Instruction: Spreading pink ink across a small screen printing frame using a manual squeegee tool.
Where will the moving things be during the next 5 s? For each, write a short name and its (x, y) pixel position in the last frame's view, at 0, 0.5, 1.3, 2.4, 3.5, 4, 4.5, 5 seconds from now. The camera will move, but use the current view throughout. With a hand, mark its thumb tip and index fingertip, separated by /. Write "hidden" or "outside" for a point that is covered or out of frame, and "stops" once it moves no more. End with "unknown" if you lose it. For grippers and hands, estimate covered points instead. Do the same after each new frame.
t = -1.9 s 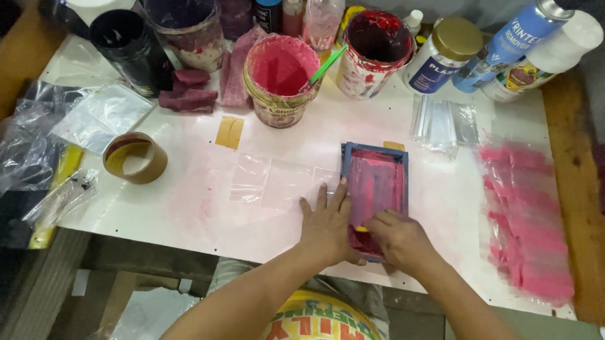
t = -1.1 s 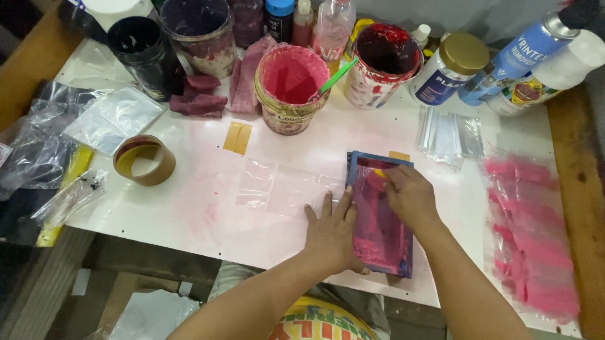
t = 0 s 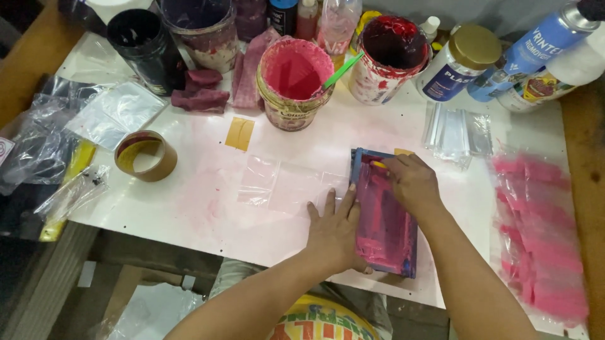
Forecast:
small yellow-handled squeegee with pink ink: (382, 168) (376, 230) (396, 193) (377, 211) (382, 254) (391, 176) stops
right hand: (388, 168)/(382, 165) (385, 228)/(378, 228) (403, 198)/(398, 192) (383, 211)/(379, 209) (390, 255)/(385, 253) (397, 181)/(396, 173) (396, 173)/(393, 169) (394, 177)/(392, 170)

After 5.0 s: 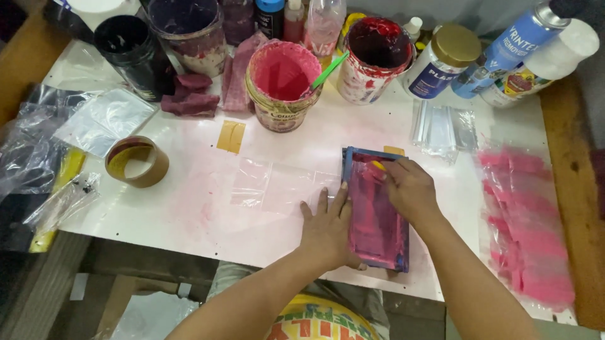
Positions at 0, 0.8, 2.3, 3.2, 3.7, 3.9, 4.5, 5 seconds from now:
small yellow-handled squeegee with pink ink: (378, 171) (376, 245) (375, 220) (374, 230) (377, 171) (379, 168) (373, 173) (371, 235)
right hand: (384, 173)/(382, 166) (382, 244)/(374, 245) (379, 218)/(376, 216) (378, 229)/(377, 230) (385, 175)/(383, 170) (390, 169)/(389, 167) (383, 171)/(378, 174) (382, 232)/(372, 235)

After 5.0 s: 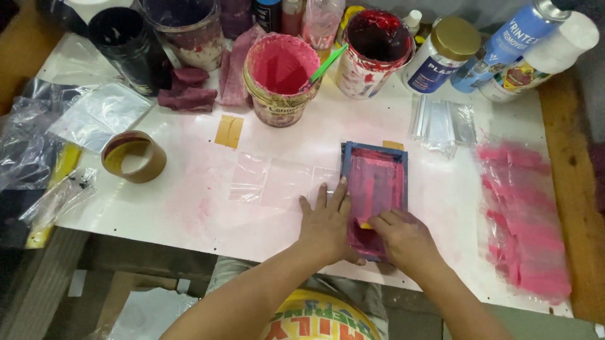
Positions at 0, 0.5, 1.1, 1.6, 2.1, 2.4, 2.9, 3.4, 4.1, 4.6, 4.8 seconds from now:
small yellow-handled squeegee with pink ink: (370, 230) (374, 164) (370, 225) (371, 171) (370, 227) (376, 165) (368, 224) (374, 219) (369, 222) (368, 224) (369, 217)
left hand: (364, 264)/(348, 197) (365, 263)/(349, 196) (363, 264)/(348, 197) (363, 263)/(349, 197) (363, 264)/(348, 197) (364, 265)/(348, 198) (362, 264)/(348, 197) (364, 267)/(349, 194) (350, 266)/(351, 194) (353, 263)/(346, 199) (355, 263)/(344, 201)
right hand: (381, 227)/(371, 230) (381, 165)/(376, 163) (380, 223)/(375, 226) (379, 172)/(375, 170) (380, 225)/(377, 228) (385, 167)/(380, 162) (378, 222)/(370, 221) (382, 220)/(376, 211) (380, 221)/(371, 216) (379, 223)/(371, 216) (378, 218)/(375, 214)

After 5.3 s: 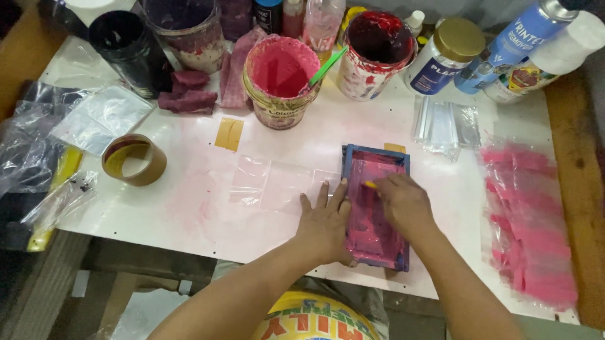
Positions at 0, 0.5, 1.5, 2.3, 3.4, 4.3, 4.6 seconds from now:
small yellow-handled squeegee with pink ink: (372, 192) (379, 198) (377, 197) (365, 243) (376, 220) (373, 242) (388, 173)
right hand: (380, 190)/(376, 189) (389, 200)/(384, 195) (385, 198)/(382, 198) (374, 242)/(361, 239) (384, 224)/(380, 216) (380, 242)/(378, 239) (395, 177)/(395, 174)

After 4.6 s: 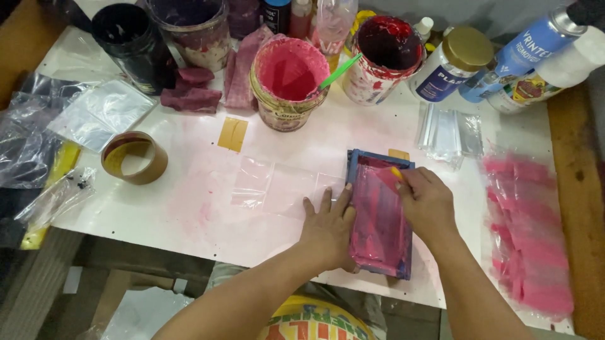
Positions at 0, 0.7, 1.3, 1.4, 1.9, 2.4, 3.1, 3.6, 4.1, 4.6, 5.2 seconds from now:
small yellow-handled squeegee with pink ink: (391, 178) (378, 219) (384, 211) (391, 184) (382, 174) (367, 247) (385, 194) (383, 175) (383, 187) (374, 206) (381, 177)
right hand: (399, 182)/(399, 179) (386, 221)/(380, 214) (394, 211)/(386, 204) (401, 190)/(397, 184) (392, 177)/(388, 174) (369, 256)/(370, 240) (392, 197)/(390, 190) (394, 175)/(391, 171) (391, 190)/(390, 187) (382, 204)/(380, 205) (389, 177)/(389, 176)

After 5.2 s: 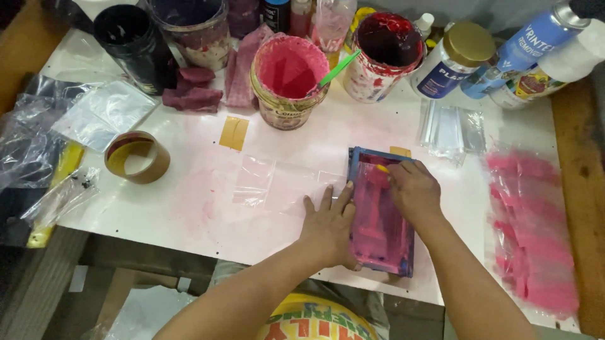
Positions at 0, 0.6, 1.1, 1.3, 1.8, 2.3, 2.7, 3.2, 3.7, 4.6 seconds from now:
small yellow-handled squeegee with pink ink: (382, 175) (371, 255) (377, 178) (374, 195) (375, 236) (379, 183) (372, 259) (380, 178) (371, 256) (375, 205)
right hand: (390, 175)/(390, 174) (374, 256)/(371, 254) (383, 179)/(384, 178) (380, 194)/(379, 194) (383, 237)/(381, 231) (386, 182)/(384, 181) (367, 265)/(380, 263) (385, 180)/(385, 178) (377, 256)/(376, 259) (381, 203)/(379, 203)

